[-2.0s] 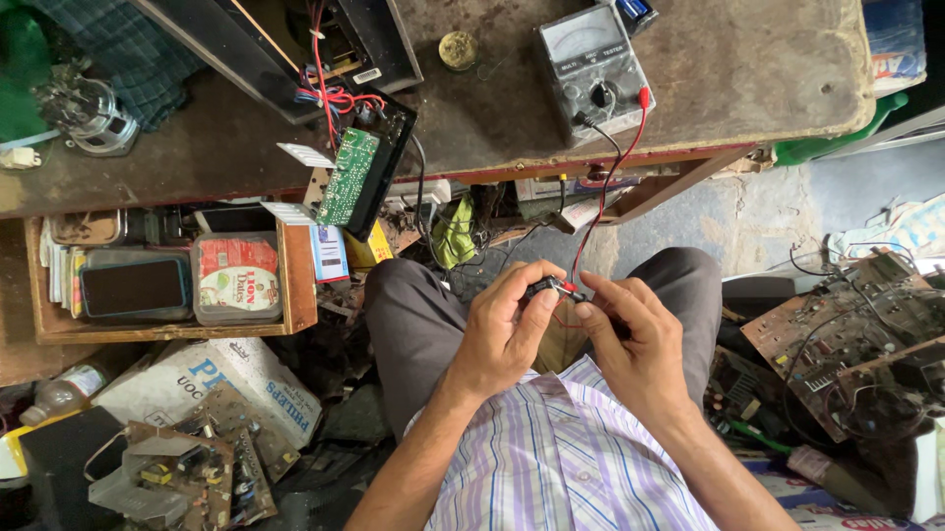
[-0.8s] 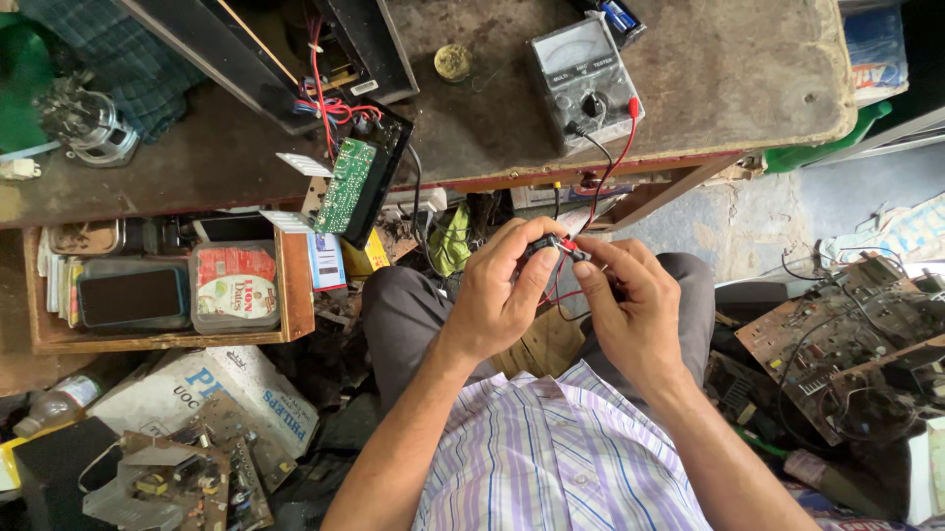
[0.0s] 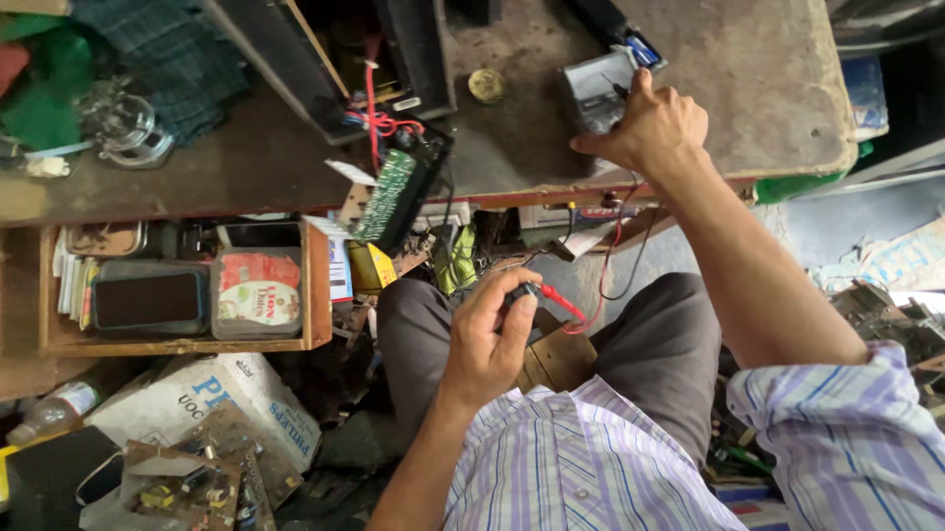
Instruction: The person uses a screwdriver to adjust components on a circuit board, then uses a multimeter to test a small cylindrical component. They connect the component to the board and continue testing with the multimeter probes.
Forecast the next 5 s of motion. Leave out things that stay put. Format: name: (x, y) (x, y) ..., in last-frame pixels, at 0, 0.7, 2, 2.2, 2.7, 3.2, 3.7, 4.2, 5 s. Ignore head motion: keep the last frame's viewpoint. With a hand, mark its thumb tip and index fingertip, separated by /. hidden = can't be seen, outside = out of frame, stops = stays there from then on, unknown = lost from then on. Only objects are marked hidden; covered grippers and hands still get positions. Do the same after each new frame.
grey analog multimeter: (605, 106) (533, 132) (554, 117) stops
small cylindrical capacitor: (521, 294) (463, 288) (556, 216) (544, 215) stops
red test probe: (561, 302) (493, 292) (583, 220) (571, 216) stops
left hand: (530, 299)/(533, 278) (472, 294)/(478, 273) (566, 219)/(570, 204) (555, 219)/(558, 202) stops
right hand: (578, 146)/(650, 81) (560, 149)/(619, 105) (590, 249)/(599, 242) (579, 245)/(587, 243) stops

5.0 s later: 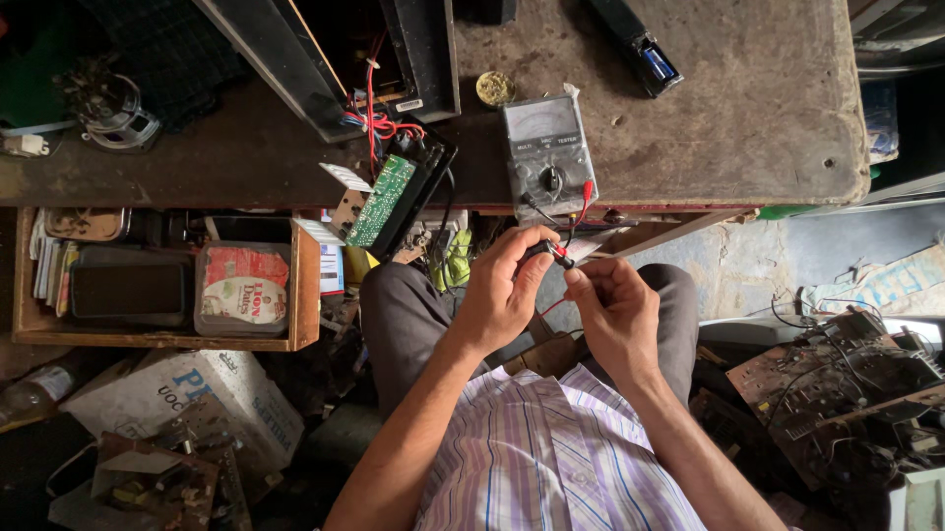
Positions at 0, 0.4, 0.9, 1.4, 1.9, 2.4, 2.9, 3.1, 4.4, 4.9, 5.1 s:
red test probe: (560, 252) (560, 251) (560, 252) (560, 251) (562, 252) (562, 252) (562, 252) (561, 252) (601, 246) (654, 238) (606, 264)
right hand: (572, 275)/(577, 275) (572, 276)/(577, 275) (570, 276)/(576, 277) (571, 275)/(577, 276) (571, 275)/(578, 276) (573, 274)/(577, 272) (573, 274)/(576, 273) (573, 277)/(575, 276) (587, 280)/(582, 273) (638, 261)/(641, 248) (606, 266)/(608, 253)

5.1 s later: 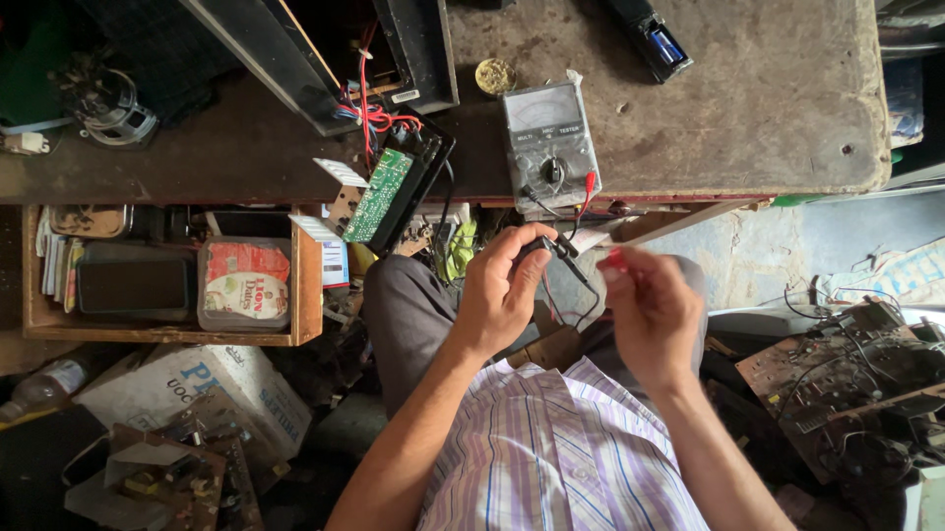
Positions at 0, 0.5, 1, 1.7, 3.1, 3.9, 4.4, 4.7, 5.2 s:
red test probe: (613, 261) (585, 272) stops
black test probe: (577, 271) (570, 253) (572, 252) (573, 248) (570, 247) (569, 248) (570, 254) stops
right hand: (612, 263)/(615, 250) (579, 279)/(586, 269) stops

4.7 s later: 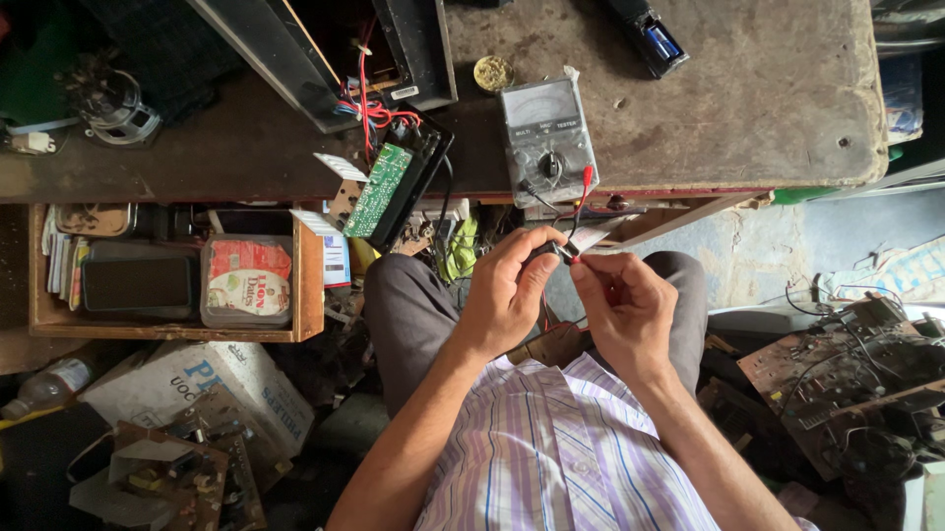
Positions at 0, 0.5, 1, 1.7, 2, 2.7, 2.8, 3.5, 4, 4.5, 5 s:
small cylindrical capacitor: (543, 251) (543, 252) (544, 254) (541, 258) (540, 258) (542, 257) (542, 257) (543, 258) (509, 279) (468, 299) (525, 337)
red test probe: (580, 264) (580, 265) (588, 284) (579, 272) (579, 272) (579, 272) (579, 272) (600, 299) (647, 184) (688, 82) (611, 134)
black test probe: (571, 249) (571, 251) (575, 268) (569, 247) (567, 244) (567, 244) (567, 244) (592, 277) hidden hidden hidden
left hand: (556, 253)/(561, 235) (555, 258)/(559, 241) (557, 260)/(564, 246) (554, 261)/(560, 245) (553, 264)/(559, 245) (556, 262)/(562, 246) (556, 261)/(561, 245) (555, 268)/(550, 231) (524, 288)/(515, 267) (479, 306)/(470, 282) (524, 356)/(513, 334)
right hand: (579, 271)/(584, 268) (578, 272)/(583, 268) (592, 293)/(587, 284) (578, 279)/(578, 270) (578, 280)/(578, 270) (578, 278)/(579, 270) (578, 278)/(579, 269) (609, 307)/(597, 297) (745, 200)/(735, 184) (713, 64)/(695, 64) (555, 354)/(547, 326)

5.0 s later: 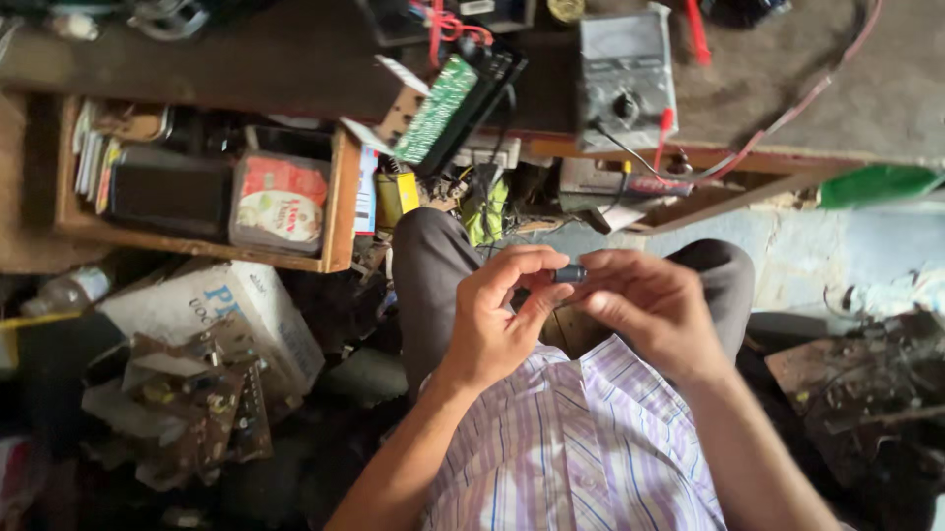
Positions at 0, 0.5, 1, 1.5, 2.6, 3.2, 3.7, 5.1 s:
small cylindrical capacitor: (569, 274) (620, 240) (756, 263) (657, 232) (604, 222) (602, 225) (596, 226) (555, 269)
left hand: (567, 290)/(559, 262) (610, 269)/(606, 221) (734, 292)/(743, 251) (652, 250)/(658, 212) (596, 236)/(601, 205) (596, 238)/(600, 208) (589, 232)/(597, 207) (542, 267)/(543, 269)
right hand: (597, 298)/(591, 269) (627, 264)/(636, 225) (752, 286)/(782, 251) (660, 250)/(672, 210) (615, 238)/(617, 210) (612, 238)/(625, 198) (604, 239)/(618, 206) (558, 282)/(555, 250)

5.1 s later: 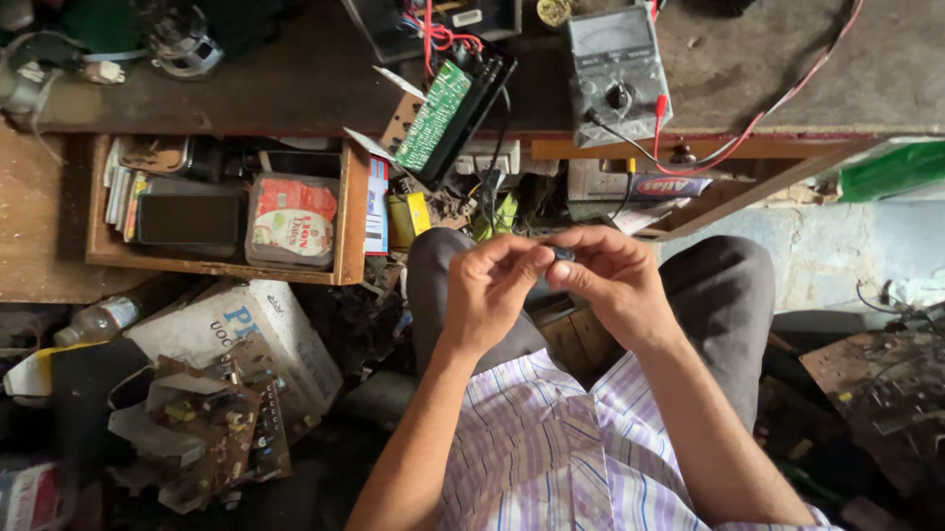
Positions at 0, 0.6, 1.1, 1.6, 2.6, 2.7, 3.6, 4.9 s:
small cylindrical capacitor: (560, 255) (560, 246) (523, 245) (525, 236) (496, 118) (498, 119) (491, 112) (494, 108)
green circuit board with black panel: (437, 115) (437, 115) (452, 113) (453, 121) (469, 87) stops
left hand: (546, 252)/(548, 255) (431, 132)/(366, 83) (438, 110)/(401, 59) (419, 94)/(413, 95) (466, 103)/(423, 74) (468, 103)/(425, 70) stops
right hand: (564, 268)/(559, 237) (563, 252)/(554, 233) (534, 245)/(523, 239) (532, 250)/(530, 230) (498, 132)/(505, 115) (498, 130)/(505, 113) (495, 124)/(502, 108) (495, 120)/(503, 100)

